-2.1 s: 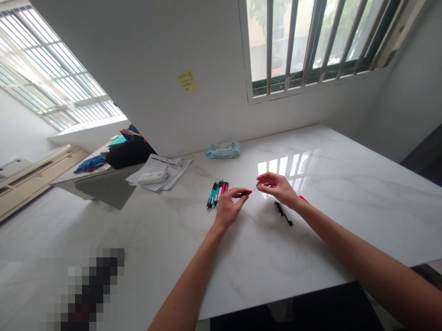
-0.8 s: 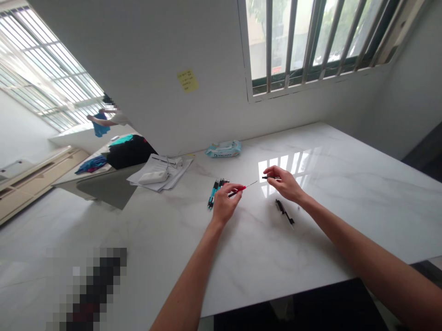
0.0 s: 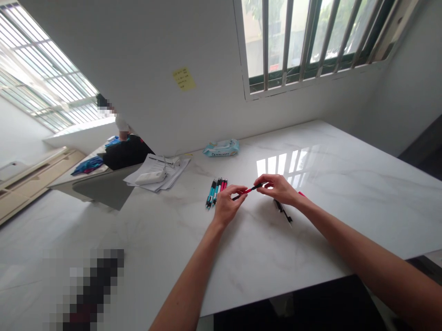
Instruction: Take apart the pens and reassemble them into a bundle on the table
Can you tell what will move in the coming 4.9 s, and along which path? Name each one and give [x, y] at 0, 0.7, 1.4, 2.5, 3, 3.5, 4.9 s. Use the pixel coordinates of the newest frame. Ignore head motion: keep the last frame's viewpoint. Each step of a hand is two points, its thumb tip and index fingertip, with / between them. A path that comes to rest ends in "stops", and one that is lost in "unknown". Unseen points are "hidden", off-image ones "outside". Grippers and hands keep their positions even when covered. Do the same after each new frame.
red and black pen: [247, 191] [248, 191] [247, 191] [248, 192] [249, 192] [249, 196] [226, 190]
left hand: [247, 193]/[248, 190] [248, 193]/[249, 191] [247, 193]/[249, 191] [247, 193]/[249, 191] [248, 195]/[250, 192] [250, 198]/[252, 194] [228, 189]/[229, 185]
right hand: [259, 189]/[255, 187] [257, 188]/[255, 188] [259, 188]/[257, 186] [258, 189]/[259, 190] [258, 189]/[259, 190] [257, 189]/[258, 189] [284, 213]/[267, 199]

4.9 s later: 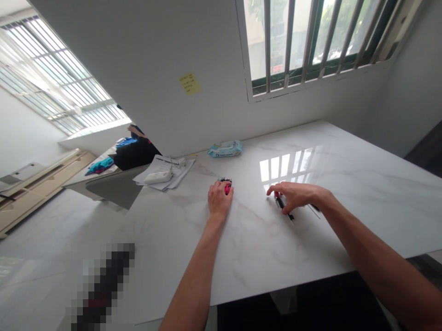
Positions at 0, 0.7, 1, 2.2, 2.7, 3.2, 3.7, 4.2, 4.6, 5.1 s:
black pen grip section: [279, 201] [259, 192] [255, 191] [256, 192] [256, 192] [256, 192] [258, 193] [249, 188] [250, 189] [260, 192]
white pen barrel with black clip: [289, 215] [289, 215] [289, 215] [289, 215] [289, 215] [289, 215] [289, 215] [289, 215] [287, 212] [270, 209]
left hand: [231, 188]/[232, 184] [264, 196]/[258, 194] [258, 194]/[256, 191] [257, 195]/[257, 192] [257, 195]/[257, 192] [258, 195]/[258, 192] [259, 196]/[258, 193] [254, 189]/[254, 187] [258, 191]/[258, 188] [266, 197]/[265, 194]
right hand: [285, 211]/[269, 198] [265, 200]/[255, 187] [277, 199]/[270, 196] [262, 190]/[260, 187] [263, 188]/[264, 190] [262, 190]/[264, 194] [262, 191]/[267, 198] [258, 188]/[257, 192] [291, 221]/[273, 191] [275, 220]/[263, 192]

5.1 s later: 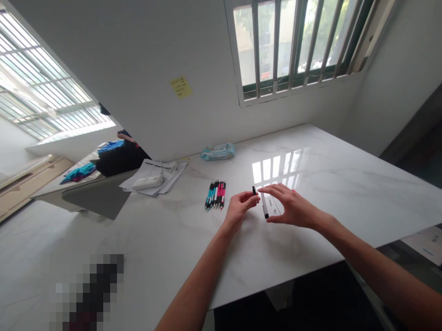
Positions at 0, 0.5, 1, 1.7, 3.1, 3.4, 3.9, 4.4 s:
black pen grip section: [254, 191] [251, 191] [250, 191] [259, 197] [246, 189] stops
white pen barrel with black clip: [264, 208] [256, 206] [252, 204] [255, 210] [244, 204] [235, 197] hidden hidden
left hand: [260, 196]/[259, 194] [257, 196]/[257, 193] [256, 195]/[256, 192] [264, 202]/[264, 198] [252, 192]/[250, 190] [247, 192]/[247, 190] stops
right hand: [270, 218]/[258, 191] [271, 214]/[265, 196] [274, 202]/[272, 201] [268, 192]/[263, 187] [264, 182]/[257, 184] [262, 181]/[256, 182] [270, 216]/[263, 215] [266, 221]/[263, 227]

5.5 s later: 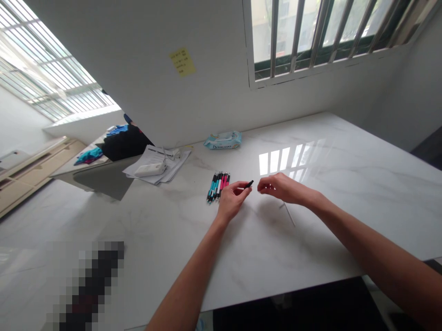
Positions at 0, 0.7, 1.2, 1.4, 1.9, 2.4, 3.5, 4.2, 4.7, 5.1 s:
black pen grip section: [249, 184] [255, 188] [255, 187] [251, 185] [250, 183] [249, 183] [247, 183] [250, 184] [255, 188] [256, 190]
white pen barrel with black clip: hidden [248, 197] [247, 199] [246, 199] [246, 198] [244, 198] [252, 194] [255, 201] [255, 206] [256, 208]
thin pen ink refill: [290, 215] [290, 215] [290, 215] [290, 215] [293, 218] hidden [251, 177] [254, 178] [262, 183] [265, 183]
small metal pen spring: [281, 206] [281, 206] [281, 206] [281, 206] [281, 206] [281, 206] [281, 206] [267, 165] [268, 170] [267, 173]
left hand: [253, 188]/[252, 186] [259, 193]/[258, 189] [259, 192]/[259, 189] [256, 190]/[255, 186] [256, 189]/[254, 185] [256, 188]/[253, 184] [255, 188]/[253, 183] [259, 191]/[256, 186] [263, 195]/[261, 193] [264, 196]/[262, 193]
right hand: [262, 192]/[260, 195] [260, 188]/[259, 188] [258, 191]/[258, 190] [264, 188]/[262, 189] [293, 210]/[298, 220] [285, 194]/[279, 200] [277, 200]/[275, 200] [268, 170]/[265, 166] stops

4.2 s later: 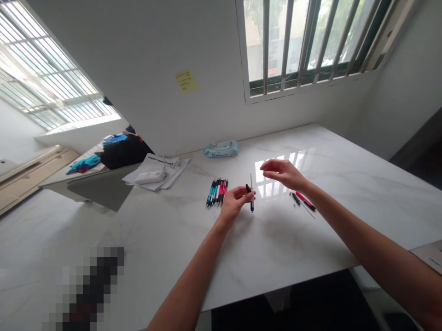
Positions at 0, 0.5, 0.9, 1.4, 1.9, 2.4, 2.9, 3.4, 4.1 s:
black pen grip section: [248, 188] [252, 192] [254, 193] [254, 192] [267, 170] [265, 179] [263, 180] [258, 187] [257, 188]
white pen barrel with black clip: [252, 203] [253, 209] [253, 210] [251, 209] [238, 193] [238, 192] [239, 193] [244, 195] [246, 195]
thin pen ink refill: [251, 181] [258, 187] [260, 187] [261, 187] [253, 185] [252, 185] [252, 186] hidden hidden
left hand: [256, 194]/[253, 191] [260, 198]/[258, 196] [260, 199]/[259, 197] [260, 198]/[259, 198] [246, 191]/[245, 189] [244, 191]/[244, 190] [244, 192]/[246, 190] [251, 194]/[250, 192] [252, 194]/[251, 192]
right hand: [264, 175]/[261, 172] [265, 175]/[264, 171] [263, 177]/[261, 173] [255, 196]/[255, 193] [268, 172]/[265, 171] [264, 182]/[259, 180] [264, 183]/[261, 181] [260, 189]/[258, 186] [259, 189]/[257, 188]

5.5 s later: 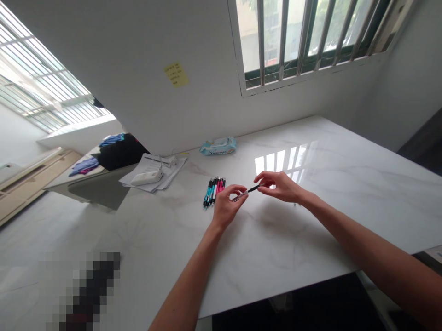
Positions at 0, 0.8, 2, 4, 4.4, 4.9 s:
black pen grip section: [253, 188] [253, 191] [252, 192] hidden hidden [227, 183]
white pen barrel with black clip: [242, 195] [242, 196] [244, 196] hidden hidden [226, 192]
left hand: [248, 195]/[247, 191] [248, 195]/[247, 191] [249, 196]/[251, 196] [226, 186]/[231, 183] [229, 189]/[235, 185] [243, 194]/[249, 191]

